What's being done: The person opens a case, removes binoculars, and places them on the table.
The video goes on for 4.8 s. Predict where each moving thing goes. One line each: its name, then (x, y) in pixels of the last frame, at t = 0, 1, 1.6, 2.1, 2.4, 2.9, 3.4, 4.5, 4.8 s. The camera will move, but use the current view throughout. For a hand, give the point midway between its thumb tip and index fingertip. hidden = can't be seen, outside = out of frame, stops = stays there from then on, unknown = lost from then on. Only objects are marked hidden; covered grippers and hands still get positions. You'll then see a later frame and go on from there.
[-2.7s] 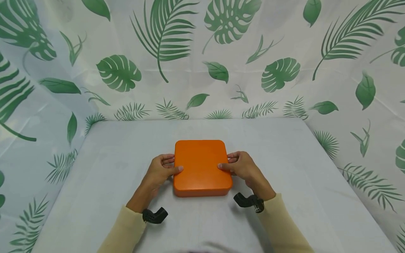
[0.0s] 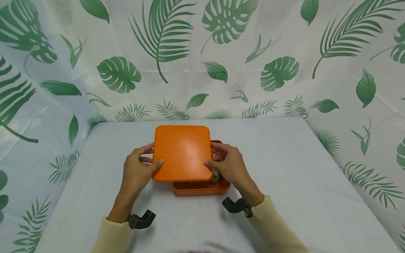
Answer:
orange square lid: (182, 153) (159, 151) (144, 152) (137, 153) (132, 153) (126, 158) (124, 163) (123, 170) (123, 170)
left hand: (166, 151) (139, 153) (124, 157) (117, 159) (112, 159) (106, 163) (107, 168) (110, 169) (111, 170)
right hand: (213, 153) (194, 155) (180, 155) (171, 155) (166, 156) (158, 160) (155, 166) (154, 180) (156, 182)

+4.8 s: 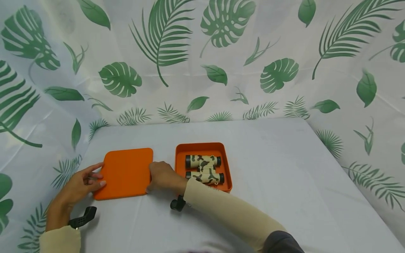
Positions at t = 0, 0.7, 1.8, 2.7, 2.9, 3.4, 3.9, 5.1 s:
left hand: (113, 173) (124, 165) (149, 140) (184, 148) (188, 149) (195, 154) (199, 157) (202, 160)
right hand: (157, 185) (154, 166) (183, 140) (210, 144) (211, 147) (212, 154) (211, 157) (211, 161)

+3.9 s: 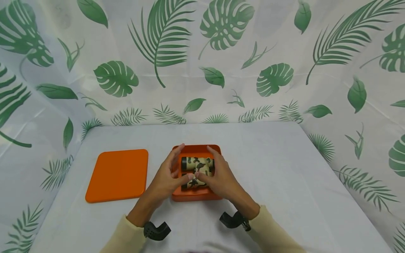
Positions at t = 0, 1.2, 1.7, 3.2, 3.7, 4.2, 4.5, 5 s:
camouflage binoculars: (199, 173) (198, 173) (198, 172) (197, 167) (198, 164) (200, 162) (202, 160) (208, 159)
right hand: (208, 158) (208, 163) (207, 165) (214, 163) (214, 163) (218, 161) (220, 160) (226, 159)

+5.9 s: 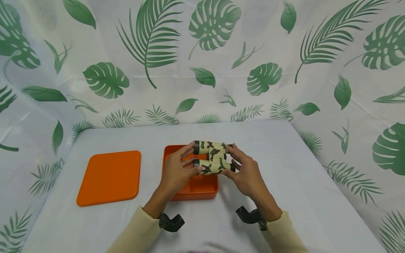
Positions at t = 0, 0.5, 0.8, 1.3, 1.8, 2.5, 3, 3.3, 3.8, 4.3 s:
camouflage binoculars: (213, 157) (222, 156) (229, 156) (237, 159) (245, 161) (253, 165) (254, 169) stops
left hand: (206, 154) (216, 152) (221, 152) (231, 155) (238, 156) (246, 160) (248, 164) (248, 164) (248, 165) (253, 166)
right hand: (231, 159) (240, 158) (246, 158) (256, 161) (262, 162) (270, 167) (271, 171) (270, 172) (268, 169) (262, 164)

